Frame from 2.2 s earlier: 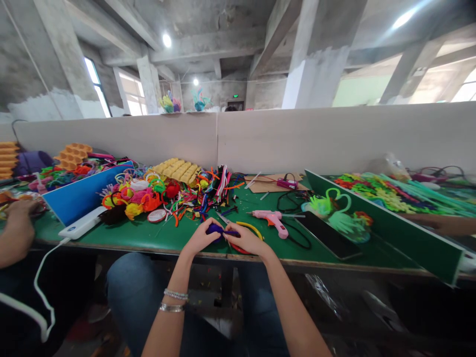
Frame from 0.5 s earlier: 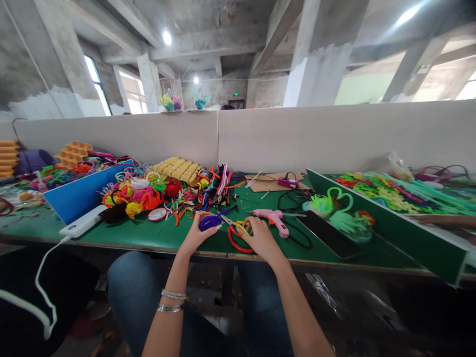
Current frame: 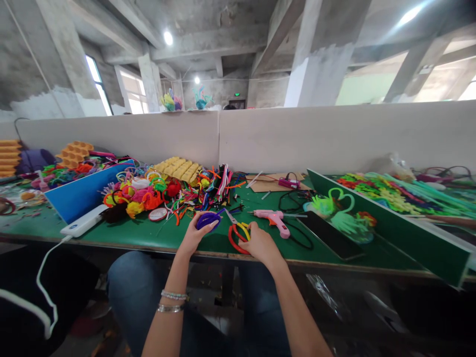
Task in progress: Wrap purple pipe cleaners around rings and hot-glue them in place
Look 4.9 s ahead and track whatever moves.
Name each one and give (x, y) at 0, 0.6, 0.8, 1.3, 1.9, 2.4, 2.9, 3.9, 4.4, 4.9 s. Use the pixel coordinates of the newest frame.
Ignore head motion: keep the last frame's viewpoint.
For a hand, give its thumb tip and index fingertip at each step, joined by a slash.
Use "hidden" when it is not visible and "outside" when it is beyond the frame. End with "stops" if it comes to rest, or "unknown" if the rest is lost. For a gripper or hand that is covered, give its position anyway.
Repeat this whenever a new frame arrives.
dark purple pipe cleaner coil: (207, 220) (205, 217) (203, 217) (193, 213) (194, 214) (195, 214) (195, 214) (199, 216) (206, 222) (207, 222)
left hand: (214, 223)/(211, 215) (202, 213)/(204, 209) (202, 212)/(203, 208) (189, 209)/(191, 205) (191, 209)/(192, 205) (193, 209)/(194, 207) (193, 209)/(194, 208) (211, 218)/(199, 209) (217, 228)/(209, 214) (217, 229)/(208, 216)
right hand: (242, 241)/(247, 231) (249, 232)/(252, 229) (247, 233)/(249, 225) (237, 230)/(242, 223) (239, 228)/(247, 223) (239, 228)/(249, 224) (236, 228)/(248, 221) (229, 235)/(236, 221) (227, 239)/(232, 222) (227, 239)/(232, 224)

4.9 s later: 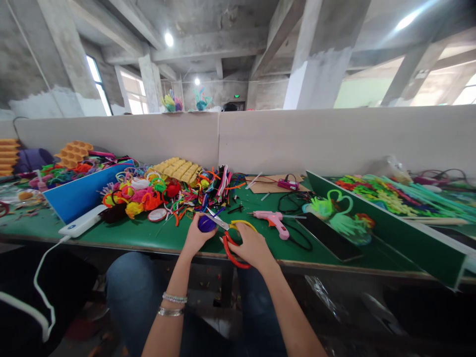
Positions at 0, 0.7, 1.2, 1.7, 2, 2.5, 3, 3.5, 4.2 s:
red and yellow handled scissors: (230, 229) (229, 229) (233, 227) (239, 228) (240, 222) (236, 224) (233, 229) stops
right hand: (227, 240)/(232, 225) (229, 239)/(231, 226) (234, 232)/(237, 222) (240, 232)/(243, 226) (240, 228)/(243, 221) (237, 230)/(239, 221) (231, 237)/(234, 224) (233, 236)/(236, 225) (231, 238)/(236, 228)

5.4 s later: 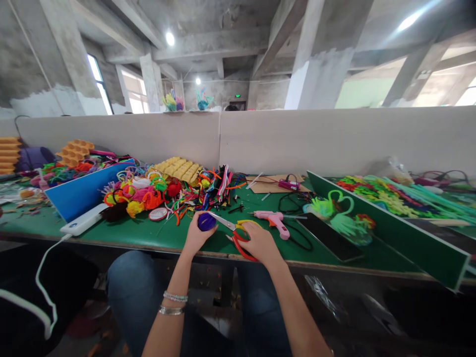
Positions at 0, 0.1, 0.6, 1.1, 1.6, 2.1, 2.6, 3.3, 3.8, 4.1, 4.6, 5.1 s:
pink hot glue gun: (274, 218) (274, 218) (274, 218) (274, 218) (273, 217) (272, 218) (264, 205) (242, 212) (239, 213) stops
right hand: (235, 237)/(237, 227) (235, 236)/(237, 226) (243, 232)/(248, 222) (245, 232)/(248, 225) (271, 223)/(282, 221) (269, 223)/(281, 224) (255, 216)/(268, 214) (240, 223)/(249, 216) (241, 224)/(247, 217) stops

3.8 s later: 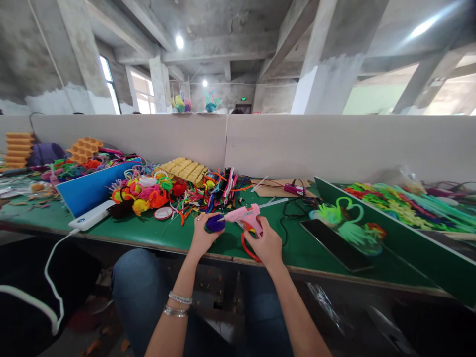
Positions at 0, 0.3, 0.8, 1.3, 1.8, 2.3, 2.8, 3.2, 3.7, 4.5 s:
pink hot glue gun: (246, 216) (246, 216) (245, 218) (244, 217) (245, 218) (246, 218) (248, 218) (250, 217) (251, 217) (268, 213)
right hand: (247, 228)/(253, 221) (246, 228)/(253, 221) (247, 229)/(252, 220) (247, 229)/(251, 220) (249, 229)/(252, 220) (250, 228)/(253, 220) (251, 227)/(254, 220) (254, 227)/(257, 221) (249, 226)/(259, 220) (265, 222)/(277, 218)

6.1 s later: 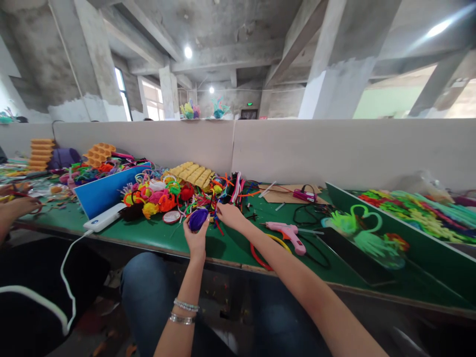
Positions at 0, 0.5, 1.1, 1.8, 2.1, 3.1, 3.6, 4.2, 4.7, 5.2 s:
dark purple pipe cleaner coil: (198, 219) (197, 219) (199, 220) (205, 220) (195, 221) (230, 237) (231, 239) stops
left hand: (207, 218)/(193, 214) (206, 217)/(192, 214) (210, 218)/(195, 214) (214, 220)/(201, 215) (204, 217)/(189, 217) (236, 246)/(234, 229) (242, 250)/(236, 232) (244, 257)/(240, 237) stops
right hand: (218, 212)/(218, 210) (225, 216)/(223, 212) (225, 216)/(222, 214) (222, 221)/(221, 212) (224, 217)/(219, 212) (244, 227)/(240, 231) (248, 222)/(244, 215) (224, 216)/(222, 214) (211, 213)/(211, 210) (219, 201)/(221, 205)

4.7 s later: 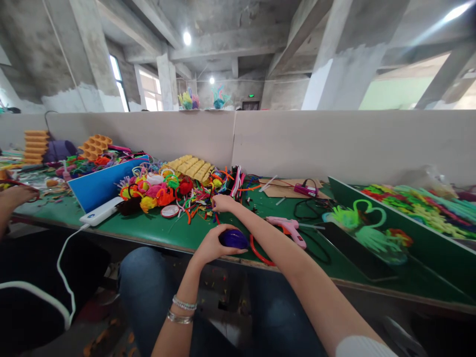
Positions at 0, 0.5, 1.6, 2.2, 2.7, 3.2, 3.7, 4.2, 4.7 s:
short lilac pipe cleaner piece: hidden (223, 194) (235, 231) (235, 231) (233, 230) (239, 229) stops
left hand: (243, 252)/(240, 232) (244, 249)/(239, 229) (241, 246)/(234, 222) (240, 245)/(235, 223) (241, 245)/(232, 225) (240, 245)/(232, 227) (240, 245)/(232, 226) (241, 246)/(230, 231) (241, 246)/(228, 231)
right hand: (210, 208)/(211, 204) (219, 196)/(221, 199) (240, 229)/(242, 233) (237, 230)/(240, 234) (237, 231)/(238, 234) (242, 228)/(243, 236) (241, 230)/(242, 237) stops

